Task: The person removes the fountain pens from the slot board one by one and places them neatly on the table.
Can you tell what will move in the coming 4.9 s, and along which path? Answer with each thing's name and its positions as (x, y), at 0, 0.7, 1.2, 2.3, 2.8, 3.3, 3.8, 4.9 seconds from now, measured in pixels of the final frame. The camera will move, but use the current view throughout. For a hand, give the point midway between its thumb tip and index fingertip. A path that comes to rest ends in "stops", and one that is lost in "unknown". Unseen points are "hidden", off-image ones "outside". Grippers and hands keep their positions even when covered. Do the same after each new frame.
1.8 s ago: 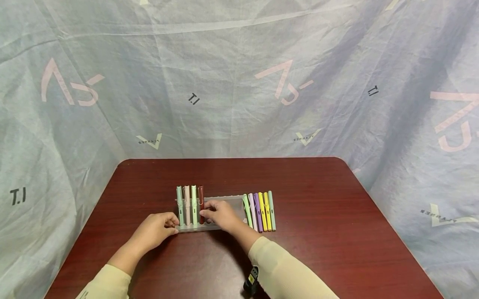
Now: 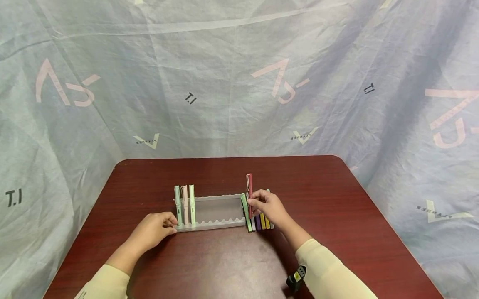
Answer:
dark red fountain pen: (250, 196) (272, 196) (277, 203) (275, 209) stops
right hand: (251, 201) (272, 200) (278, 206) (278, 212) (278, 210) (278, 210) (275, 199) (218, 209)

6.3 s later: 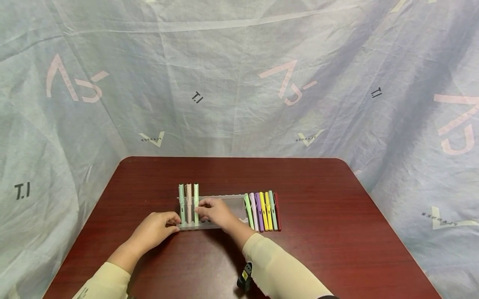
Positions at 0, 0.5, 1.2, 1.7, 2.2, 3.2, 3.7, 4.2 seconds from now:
pale whitish-green fountain pen: (197, 204) (199, 201) (219, 202) (233, 200) (241, 200) (268, 199) (281, 201) (285, 208)
right hand: (197, 209) (200, 205) (221, 205) (234, 204) (243, 204) (269, 201) (282, 203) (286, 210)

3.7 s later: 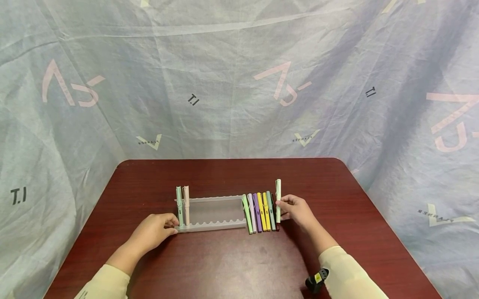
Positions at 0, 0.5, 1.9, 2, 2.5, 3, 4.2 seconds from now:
right hand: (279, 203) (283, 210) (282, 212) (283, 211) (284, 210) (283, 210) (248, 202)

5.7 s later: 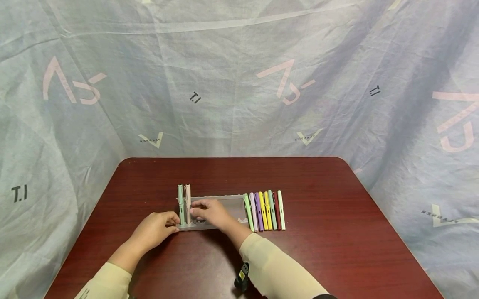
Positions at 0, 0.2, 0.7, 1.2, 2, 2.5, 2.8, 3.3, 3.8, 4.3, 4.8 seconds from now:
pale pink fountain pen: (189, 204) (189, 204) (188, 204) (188, 204) (205, 205) (219, 205) (226, 203) (239, 201) (247, 202) (261, 201) (280, 200)
right hand: (192, 209) (190, 210) (189, 211) (190, 208) (206, 209) (219, 207) (227, 206) (240, 205) (248, 205) (262, 203) (281, 201)

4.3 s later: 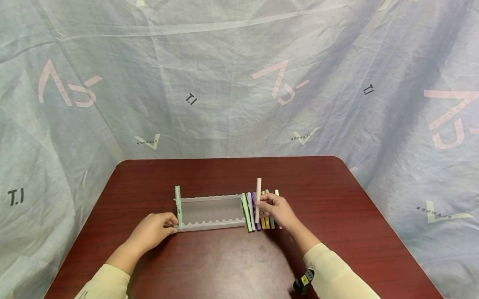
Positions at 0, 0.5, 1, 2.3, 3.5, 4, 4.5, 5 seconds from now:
pale pink fountain pen: (258, 200) (277, 199) (286, 201) (284, 209) stops
right hand: (259, 203) (277, 200) (287, 203) (287, 209) (286, 196) (247, 202) (220, 209) (205, 211)

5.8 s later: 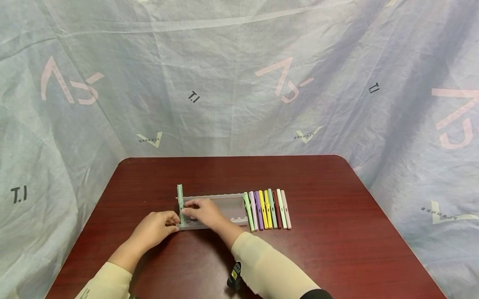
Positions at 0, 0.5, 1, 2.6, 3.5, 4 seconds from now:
mint green fountain pen: (181, 204) (182, 205) (182, 203) (217, 205) (240, 204) (264, 200)
right hand: (184, 208) (184, 210) (184, 208) (217, 207) (240, 203) (264, 199)

